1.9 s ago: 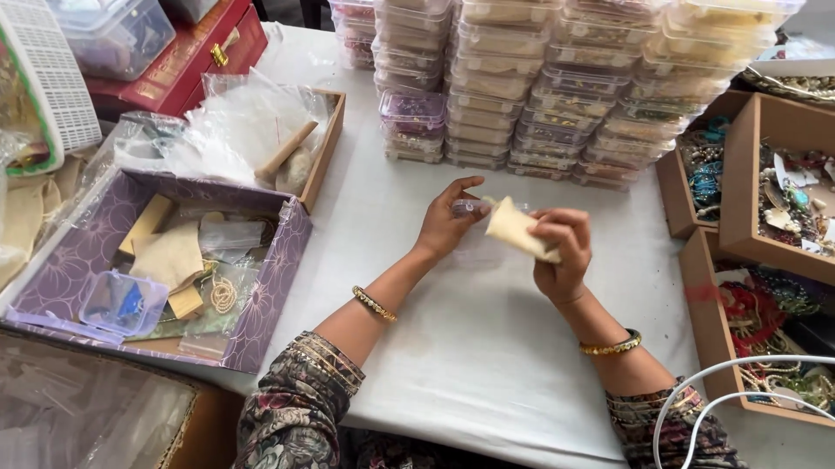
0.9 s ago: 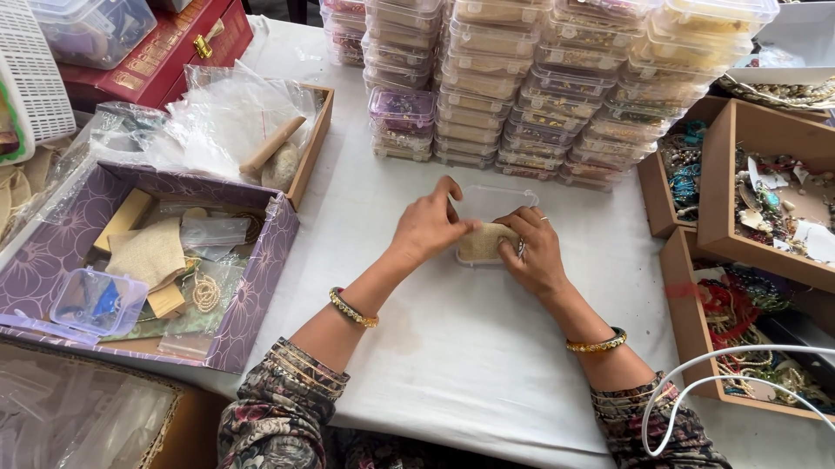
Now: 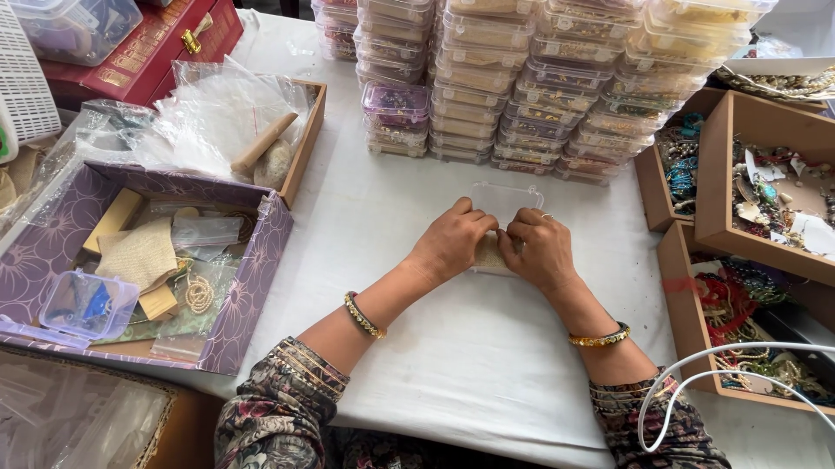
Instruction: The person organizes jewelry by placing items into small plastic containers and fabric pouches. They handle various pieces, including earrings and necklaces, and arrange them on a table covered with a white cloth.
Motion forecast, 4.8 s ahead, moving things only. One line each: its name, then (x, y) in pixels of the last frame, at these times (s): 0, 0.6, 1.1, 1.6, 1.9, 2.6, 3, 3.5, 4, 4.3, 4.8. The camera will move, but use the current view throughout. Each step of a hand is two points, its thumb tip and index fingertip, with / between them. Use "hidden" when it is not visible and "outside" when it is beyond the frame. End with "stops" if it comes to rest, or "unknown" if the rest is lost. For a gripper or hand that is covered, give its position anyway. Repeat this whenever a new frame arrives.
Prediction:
beige fabric pad: (491, 253) (496, 249) (499, 251) (499, 251) (498, 253) (400, 95) (407, 91) (407, 90) (393, 87) stops
small clear plastic container: (498, 245) (498, 242) (498, 250) (496, 250) (497, 252) (395, 93) (404, 89) (403, 88) (393, 83) stops
left hand: (476, 240)/(490, 231) (466, 211)/(469, 208) (491, 261)/(487, 235) (482, 272)/(489, 239) (492, 280)/(485, 235) (388, 117)/(382, 59) (385, 100)/(413, 78) (384, 117)/(414, 71) (464, 205)/(484, 169) (500, 263)/(513, 230) (494, 261)/(505, 229)
right hand: (504, 231)/(509, 236) (557, 203)/(550, 198) (513, 251)/(508, 230) (513, 286)/(500, 236) (511, 286)/(497, 232) (514, 234)/(516, 202) (514, 234)/(515, 208) (518, 231)/(517, 208) (519, 224)/(518, 207) (519, 226)/(516, 211) (612, 166)/(611, 161)

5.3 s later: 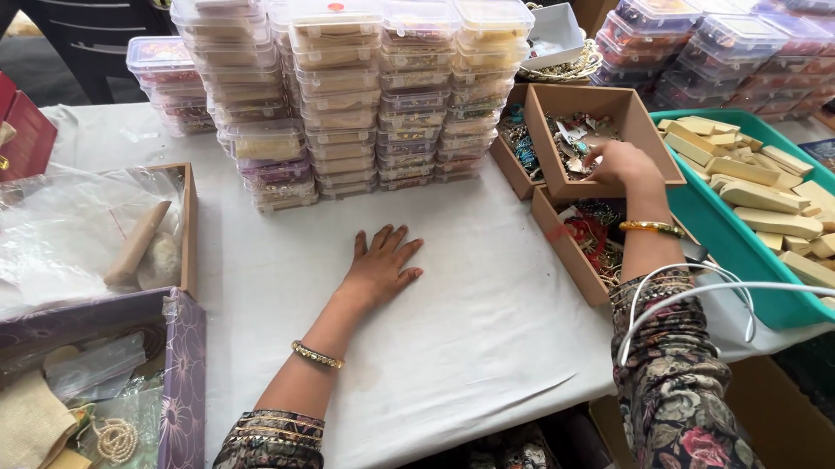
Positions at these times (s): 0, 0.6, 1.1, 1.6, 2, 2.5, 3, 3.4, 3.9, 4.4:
brown jewelry tray with white cards: (598, 138) (598, 138) (598, 138) (604, 136) (601, 132) (607, 114) (622, 112) stops
cream bead necklace: hidden hidden hidden hidden hidden hidden (621, 272) (616, 268) (670, 211) (627, 268)
right hand: (586, 184)/(587, 163) (600, 166)/(600, 160) (603, 224)/(596, 213) (613, 193)/(613, 174) (622, 171)/(613, 169) (636, 162)/(629, 160) (605, 246)/(606, 235) (612, 268)/(608, 254) (720, 176)/(719, 167) (644, 254)/(641, 244)

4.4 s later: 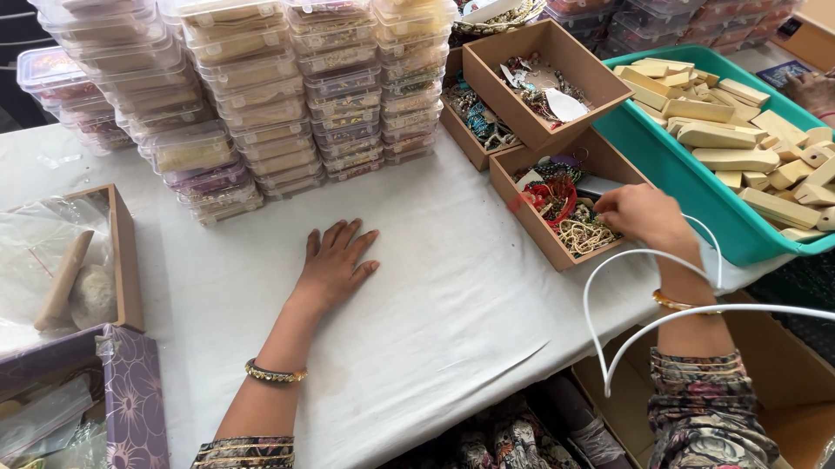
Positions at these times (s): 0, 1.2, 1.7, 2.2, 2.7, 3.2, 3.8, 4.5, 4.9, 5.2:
cream bead necklace: (587, 234) (501, 145) (399, 255) (401, 256) (400, 260) (401, 257) (365, 230) (386, 242) (391, 243) (400, 245)
left hand: (377, 263)/(374, 232) (375, 260)/(372, 229) (391, 256)/(388, 237) (391, 261)/(390, 248) (400, 249)/(395, 233) (397, 239)/(389, 243) (331, 202)/(345, 222) (357, 208)/(373, 214) (379, 228)/(388, 236) (399, 245)/(404, 258)
right hand: (602, 218)/(599, 208) (588, 49)/(586, 45) (420, 219)/(416, 217) (415, 230)/(418, 225) (404, 232)/(402, 237) (401, 235)/(399, 220) (394, 265)/(386, 267) (400, 262)/(378, 251) (402, 244)/(394, 237) (407, 234)/(403, 228)

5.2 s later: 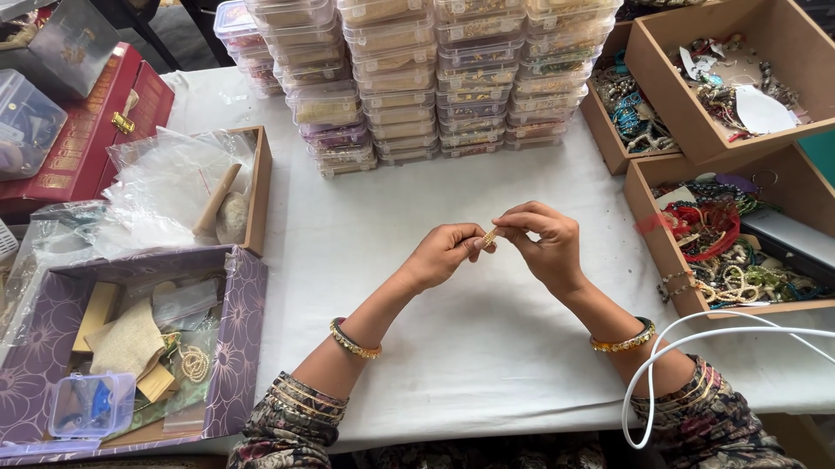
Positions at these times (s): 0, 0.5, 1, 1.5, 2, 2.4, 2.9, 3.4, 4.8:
left hand: (488, 238)/(490, 252) (484, 229)/(492, 234) (487, 251)/(484, 250) (475, 234)/(477, 229) (481, 249)/(487, 232) (483, 253)/(493, 229) (481, 252)/(485, 240) (478, 245)/(481, 245) (121, 300)/(106, 274)
right hand: (498, 228)/(495, 221) (497, 225)/(485, 221) (498, 221)/(469, 217) (490, 223)/(461, 229) (489, 228)/(463, 234) (493, 227)/(469, 228) (488, 232)/(468, 231) (493, 225)/(468, 233) (496, 227)/(480, 225)

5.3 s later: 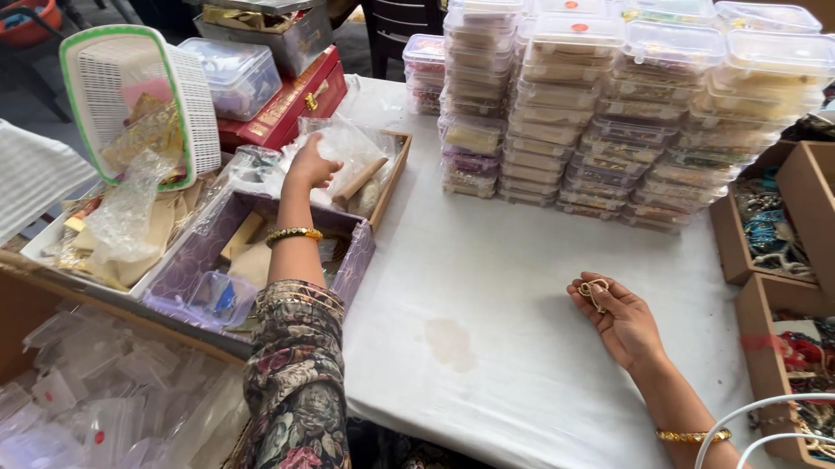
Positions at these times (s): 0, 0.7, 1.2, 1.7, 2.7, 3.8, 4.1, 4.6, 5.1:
small clear plastic bag: hidden (341, 148) (418, 83) (541, 263) (538, 283) stops
left hand: (341, 163)/(325, 136) (332, 169)/(352, 165) (413, 100)/(417, 76) (540, 267)/(534, 261) (314, 116)/(320, 100) (349, 157)/(346, 155) (341, 141)/(341, 144) (324, 156)/(317, 151) (331, 131)/(326, 135)
right hand: (600, 283)/(584, 276) (585, 289)/(570, 283) (587, 288)/(570, 281) (606, 271)/(583, 264) (582, 289)/(574, 279) stops

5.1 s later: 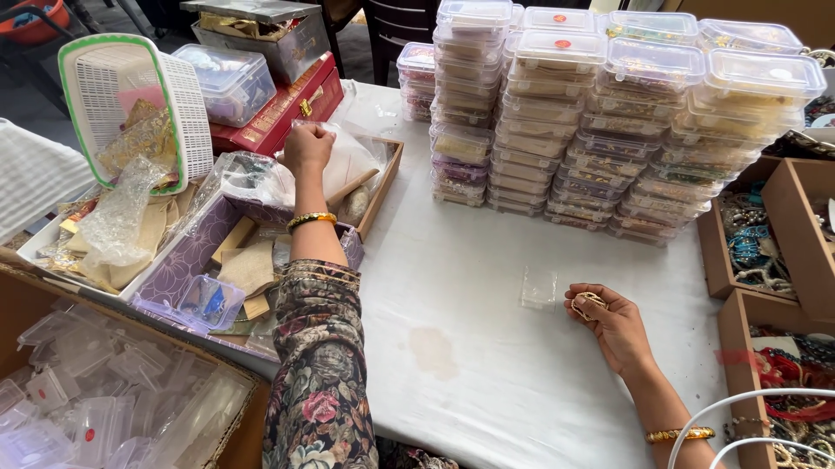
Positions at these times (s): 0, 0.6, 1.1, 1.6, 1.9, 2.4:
cream bead necklace: (587, 305) (584, 306) (659, 288) (602, 297) stops
small clear plastic bag: (539, 288) (539, 288) (530, 277) (522, 267) (485, 215) hidden
larger clear plastic bag: (311, 130) (308, 50) (565, 277) (566, 291) stops
left hand: (335, 137)/(329, 142) (328, 73)/(328, 83) (549, 254)/(552, 249) (503, 274)/(533, 263) (470, 212)/(483, 207) (454, 203)/(456, 185)
right hand: (580, 296)/(571, 289) (578, 297)/(569, 290) (652, 280)/(652, 270) (600, 287)/(591, 280) (590, 291)/(585, 283) (597, 289)/(591, 279)

